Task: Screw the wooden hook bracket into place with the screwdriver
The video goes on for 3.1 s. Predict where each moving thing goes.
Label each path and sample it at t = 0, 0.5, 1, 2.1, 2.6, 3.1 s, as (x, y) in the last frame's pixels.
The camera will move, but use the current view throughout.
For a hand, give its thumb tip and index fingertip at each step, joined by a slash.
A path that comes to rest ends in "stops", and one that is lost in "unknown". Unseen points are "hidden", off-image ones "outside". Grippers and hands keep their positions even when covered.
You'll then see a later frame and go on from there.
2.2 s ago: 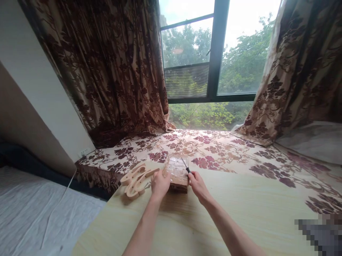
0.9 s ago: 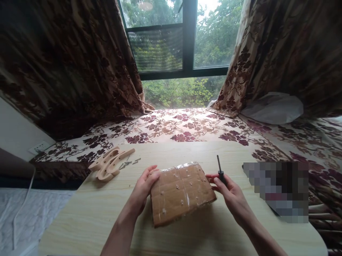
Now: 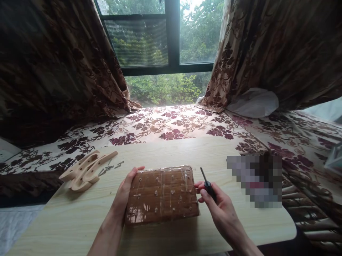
tape-wrapped brown cardboard block: (162, 195) (167, 192) (166, 210) (167, 200) stops
black-handled screwdriver: (208, 186) (208, 174) (201, 170) hidden hidden (206, 183)
curved wooden hook bracket: (76, 166) (76, 166) (76, 166) (76, 166) (76, 171) (57, 153)
left hand: (140, 169)/(145, 167) (138, 166)/(146, 168) (132, 230)/(129, 211) (92, 189)/(89, 187) (69, 177)/(65, 173) (66, 162)/(70, 160)
right hand: (203, 188)/(198, 187) (201, 178)/(198, 175) (193, 178)/(194, 184) unknown

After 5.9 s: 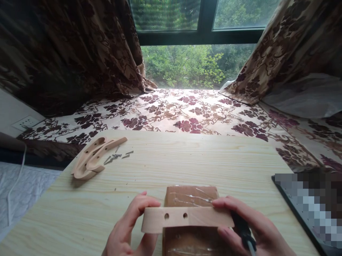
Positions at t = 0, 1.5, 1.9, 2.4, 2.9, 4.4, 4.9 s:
black-handled screwdriver: (247, 238) hidden (289, 252) (280, 206) (253, 212) outside (278, 196)
curved wooden hook bracket: (183, 216) (195, 235) (197, 237) (209, 200) (189, 240) (216, 241) (208, 182)
left hand: (155, 219)/(154, 209) (164, 220)/(161, 210) (166, 235)/(166, 214) (168, 228)/(173, 190) (198, 208)/(201, 206) unknown

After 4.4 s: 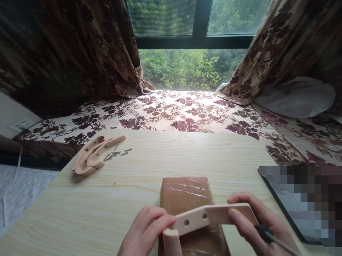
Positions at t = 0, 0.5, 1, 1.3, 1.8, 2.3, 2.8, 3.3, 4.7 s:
black-handled screwdriver: (268, 235) (254, 179) (247, 179) (247, 183) (251, 197) (235, 183) hidden hidden (239, 181)
curved wooden hook bracket: (202, 217) (196, 170) (195, 174) (195, 178) (196, 186) (193, 178) (197, 205) (194, 187) (193, 174)
right hand: (231, 210)/(227, 204) (220, 165)/(219, 162) (217, 166)/(215, 166) (219, 169)/(217, 171) (218, 181)/(219, 183) (212, 170)/(213, 174) unknown

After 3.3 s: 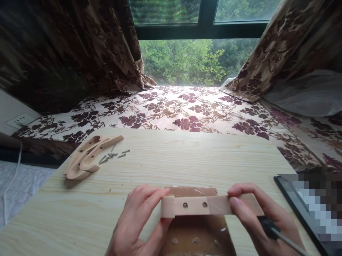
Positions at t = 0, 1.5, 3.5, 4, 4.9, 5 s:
black-handled screwdriver: hidden (262, 203) hidden (241, 207) (237, 204) (237, 204)
curved wooden hook bracket: (202, 206) (201, 189) (196, 195) stops
left hand: (162, 213)/(168, 195) (170, 191)/(174, 175) (166, 200)/(168, 186) (168, 205)/(169, 188) (129, 149)/(126, 144) (131, 149)/(128, 143)

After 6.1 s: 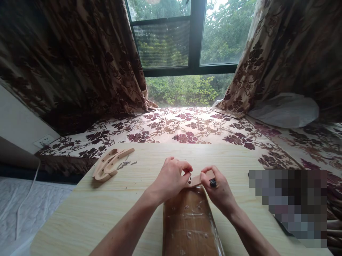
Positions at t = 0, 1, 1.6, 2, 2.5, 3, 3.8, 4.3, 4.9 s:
black-handled screwdriver: (213, 183) (212, 183) (212, 181) (226, 184) (212, 180) (205, 175) (198, 170) (197, 167) (196, 164)
left hand: (190, 173)/(194, 175) (189, 177)/(190, 188) (189, 177)/(190, 188) (189, 177)/(193, 185) (187, 178)/(194, 179) (189, 178)/(193, 182) stops
right hand: (202, 174)/(203, 176) (201, 174)/(202, 176) (200, 174)/(202, 175) (217, 186)/(217, 174) (218, 184)/(208, 182) (211, 177)/(204, 178) (204, 170)/(201, 175) (201, 168)/(196, 170) (201, 168)/(196, 167)

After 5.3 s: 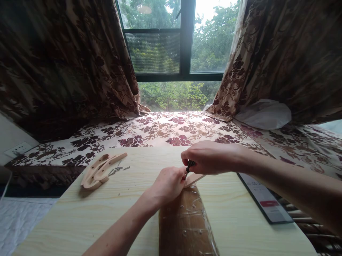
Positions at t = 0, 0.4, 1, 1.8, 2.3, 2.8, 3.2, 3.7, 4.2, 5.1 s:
curved wooden hook bracket: (191, 179) (191, 180) (191, 179) (191, 179) (191, 180) (191, 180) (190, 180) (191, 179) (191, 180) (183, 184)
left hand: (182, 178)/(184, 184) (183, 178)/(183, 185) (184, 178)/(184, 184) (186, 178)/(183, 186) (184, 178)/(183, 185) (183, 178)/(183, 186) (186, 178)/(184, 186) (184, 178)/(184, 184) (185, 178)/(184, 185) (173, 189)/(174, 191)

